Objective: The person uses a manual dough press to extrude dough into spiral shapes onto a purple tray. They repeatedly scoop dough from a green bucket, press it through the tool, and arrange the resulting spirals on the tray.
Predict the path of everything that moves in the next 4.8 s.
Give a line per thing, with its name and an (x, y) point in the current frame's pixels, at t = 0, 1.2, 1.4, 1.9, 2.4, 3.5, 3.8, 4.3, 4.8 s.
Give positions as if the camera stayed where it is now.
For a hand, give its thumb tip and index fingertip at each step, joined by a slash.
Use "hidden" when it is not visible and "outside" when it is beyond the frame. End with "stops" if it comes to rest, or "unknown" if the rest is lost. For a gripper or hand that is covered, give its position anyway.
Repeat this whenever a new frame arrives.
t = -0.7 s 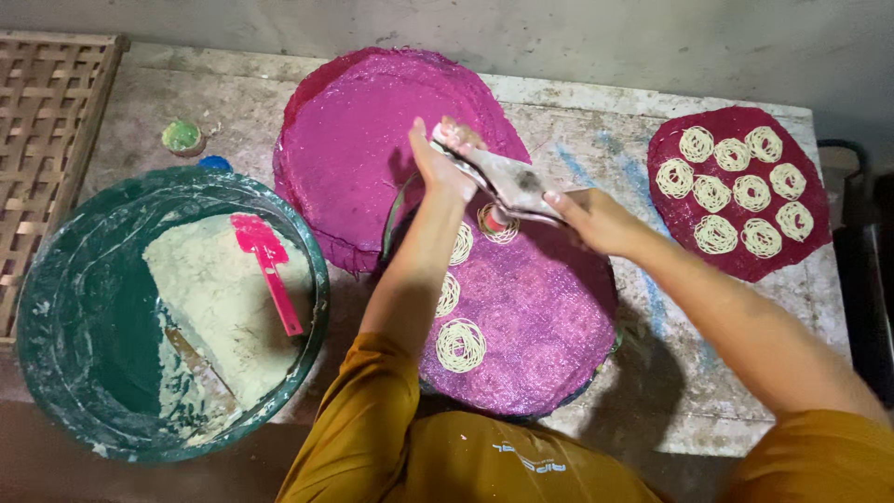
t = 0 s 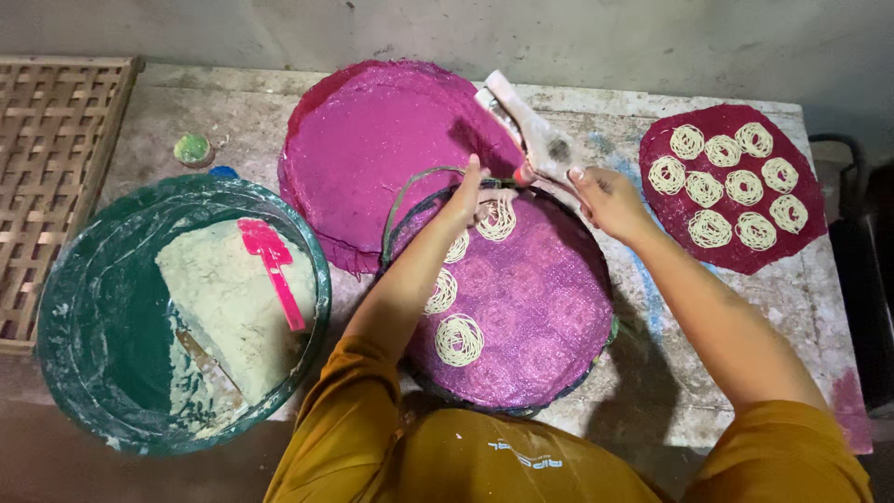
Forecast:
manual dough press: (542, 151) (116, 468) (173, 430) (90, 360) (90, 360) (64, 354) (102, 356) (178, 324) (79, 319)
pink plastic spatula: (275, 268) (275, 268) (275, 268) (271, 214) (271, 234) stops
flat dough scraper stick: (200, 355) (200, 355) (200, 355) (200, 355) (197, 347) (187, 362) (118, 329) (148, 344) (197, 314)
left hand: (478, 151)/(492, 164) (175, 462)/(216, 432) (163, 450)/(210, 428) (118, 348)/(64, 339) (115, 344)/(62, 332) (92, 335)/(43, 330) (166, 351)/(60, 319) (201, 336)/(179, 308) (115, 311)/(52, 287)
right hand: (575, 171)/(583, 202) outside/(379, 447) (249, 327)/(246, 335) (309, 236)/(319, 231) (233, 316)/(245, 307) (243, 334)/(240, 325) (207, 293)/(213, 296) (245, 302)/(226, 304) (271, 301)/(245, 284)

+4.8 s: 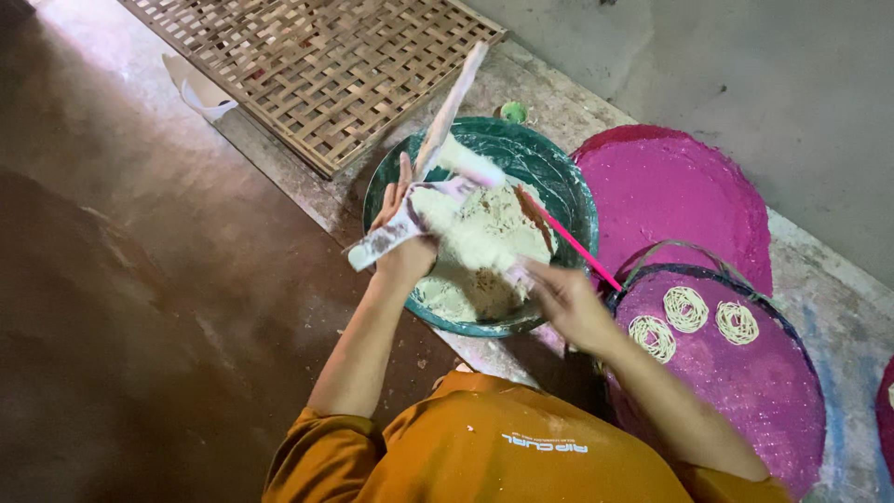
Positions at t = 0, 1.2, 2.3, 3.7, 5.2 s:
manual dough press: (426, 205) (456, 253) (398, 172) (797, 500) (755, 435)
flat dough scraper stick: (492, 257) hidden (467, 271) (509, 297) (509, 297)
left hand: (441, 215)/(438, 176) (478, 277)/(475, 237) (407, 197)/(386, 160) (706, 486)/(727, 417) (670, 340)/(702, 321)
right hand: (532, 283)/(519, 256) (509, 272)/(506, 266) (498, 304)/(488, 279) outside (821, 494)/(773, 498)

